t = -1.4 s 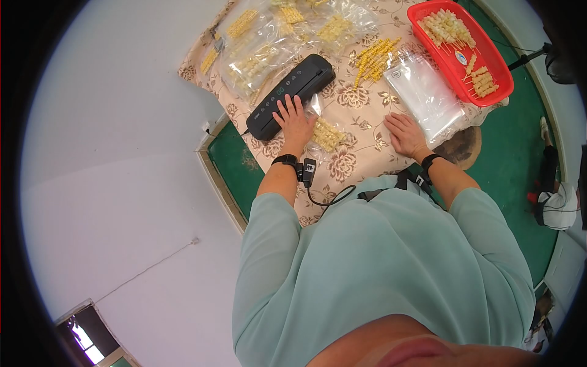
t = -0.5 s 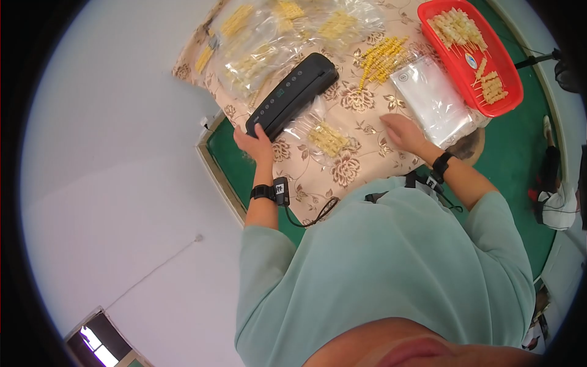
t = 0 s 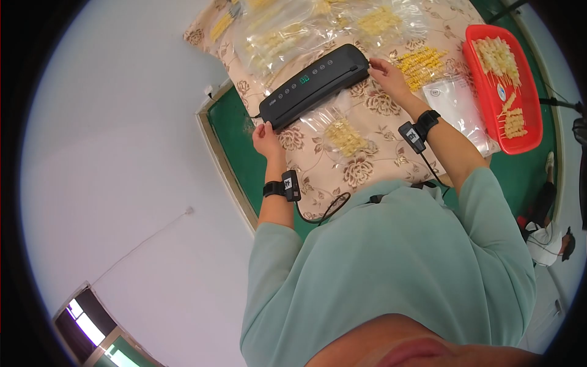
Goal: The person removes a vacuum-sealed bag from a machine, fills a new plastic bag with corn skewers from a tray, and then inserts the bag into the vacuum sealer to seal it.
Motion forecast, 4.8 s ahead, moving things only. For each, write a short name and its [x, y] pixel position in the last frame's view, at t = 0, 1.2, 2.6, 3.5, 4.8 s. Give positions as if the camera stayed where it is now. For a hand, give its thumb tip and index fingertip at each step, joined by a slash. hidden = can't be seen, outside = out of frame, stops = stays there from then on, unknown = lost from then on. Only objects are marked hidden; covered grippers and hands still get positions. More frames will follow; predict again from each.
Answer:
black vacuum sealer lid: [313, 83] [312, 83] [297, 65] stops
sealed bag of skewers: [340, 131] [340, 131] [336, 129] [359, 144] [379, 20]
left hand: [267, 123]/[264, 124] [266, 116]/[256, 121] [319, 139]/[322, 134] [345, 168]/[350, 159] [341, 188]/[317, 156]
right hand: [369, 71]/[369, 61] [368, 74]/[370, 64] [348, 111]/[343, 114] [372, 166]/[374, 166] [402, 31]/[399, 30]

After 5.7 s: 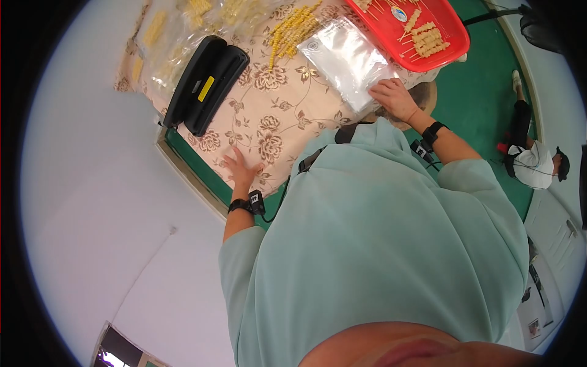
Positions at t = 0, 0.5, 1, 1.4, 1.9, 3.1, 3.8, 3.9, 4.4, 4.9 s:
clear plastic bag: [348, 64] [349, 67] [342, 77] [288, 100] [269, 131] [268, 103] [282, 111] stops
left hand: [263, 167]/[234, 146] [263, 167]/[234, 146] [264, 166]/[234, 147] [263, 166]/[233, 147] [258, 164]/[235, 147] [269, 136]/[249, 131] [286, 135]/[285, 135] [288, 135]/[286, 136] [292, 135]/[288, 127] [289, 134]/[284, 128]
right hand: [379, 100]/[371, 90] [388, 106]/[386, 102] [363, 82]/[365, 81] [299, 114]/[294, 113] [299, 135]/[299, 134] [282, 127]/[280, 126] [347, 57]/[345, 53] [388, 38]/[385, 34] [404, 42]/[399, 40] [411, 36]/[410, 34]

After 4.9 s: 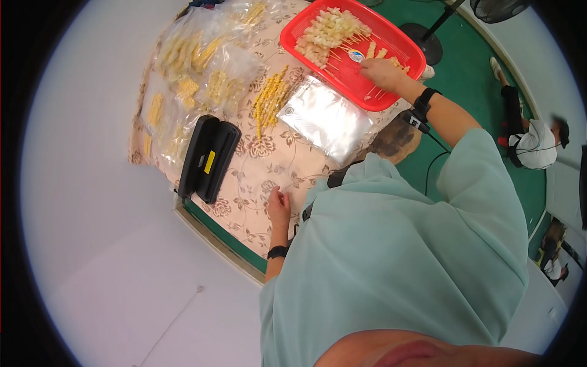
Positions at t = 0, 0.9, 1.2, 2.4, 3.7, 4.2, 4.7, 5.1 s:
clear plastic bag: [280, 172] [256, 173] [257, 174] [256, 172] [255, 174] [260, 177] [265, 175] [264, 173]
bunch of corn skewers: [379, 55] [329, 104] [299, 161] [278, 173] [261, 162] [257, 169] stops
left hand: [286, 194]/[281, 189] [287, 185]/[275, 174] [288, 184]/[276, 171] [286, 178]/[260, 158] [288, 178]/[264, 154] [290, 184]/[280, 170] stops
right hand: [368, 76]/[367, 74] [359, 84]/[355, 85] [311, 135]/[310, 135] [284, 171]/[282, 168] [272, 157]/[271, 155] [333, 104]/[332, 100] [368, 88]/[368, 88] [374, 85]/[379, 82]

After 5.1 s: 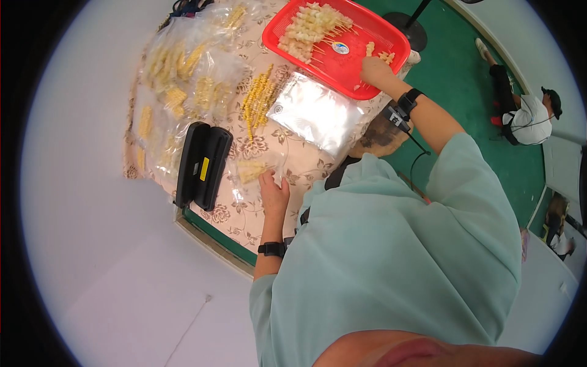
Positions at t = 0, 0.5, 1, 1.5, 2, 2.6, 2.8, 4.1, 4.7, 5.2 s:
clear plastic bag: [259, 173] [257, 176] [248, 181] [249, 185] [248, 189] [260, 179] [260, 188] [243, 219] [250, 210] [239, 197]
bunch of corn skewers: [251, 170] [251, 170] [251, 170] [251, 170] [245, 179] [260, 177] [269, 189] [251, 210] [263, 208] [252, 198]
single corn skewer: [370, 50] [355, 48] [315, 98] [289, 171] [247, 189] [264, 184] [274, 192] [254, 207] [266, 202] [255, 191]
left hand: [283, 179]/[274, 171] [279, 181]/[274, 176] [275, 179]/[272, 172] [278, 181]/[274, 172] [267, 179]/[259, 170] [254, 169]/[252, 158] [258, 181]/[256, 178] [241, 215]/[241, 208] [236, 206]/[239, 201] [223, 196]/[226, 193]
right hand: [361, 74]/[365, 71] [365, 70]/[369, 72] [345, 113]/[351, 116] [304, 166]/[306, 162] [291, 172]/[280, 168] [286, 174]/[289, 172] [272, 164]/[273, 161] [247, 198]/[244, 197] [249, 183]/[250, 183] [236, 168]/[240, 170]

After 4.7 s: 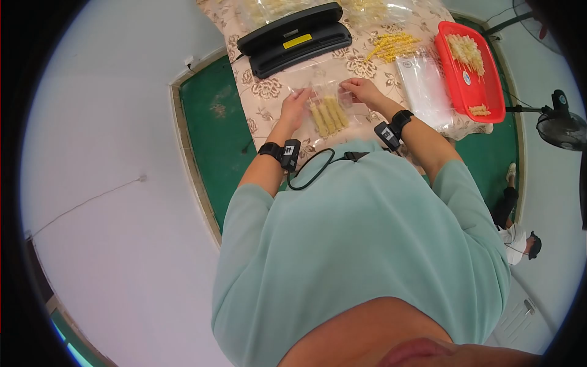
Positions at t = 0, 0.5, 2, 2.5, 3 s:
clear plastic bag: [324, 104] [316, 86] [315, 81] stops
bunch of corn skewers: [327, 116] [321, 98] [319, 93] stops
single corn skewer: [340, 112] [333, 94] [332, 88] stops
left hand: [309, 89]/[312, 90] [296, 74]/[300, 75] [296, 74]/[295, 76] [258, 64]/[250, 65] [260, 43]/[254, 32]
right hand: [343, 84]/[339, 86] [332, 66]/[332, 71] [331, 62]/[334, 67] [341, 48]/[344, 45] [329, 20]/[324, 5]

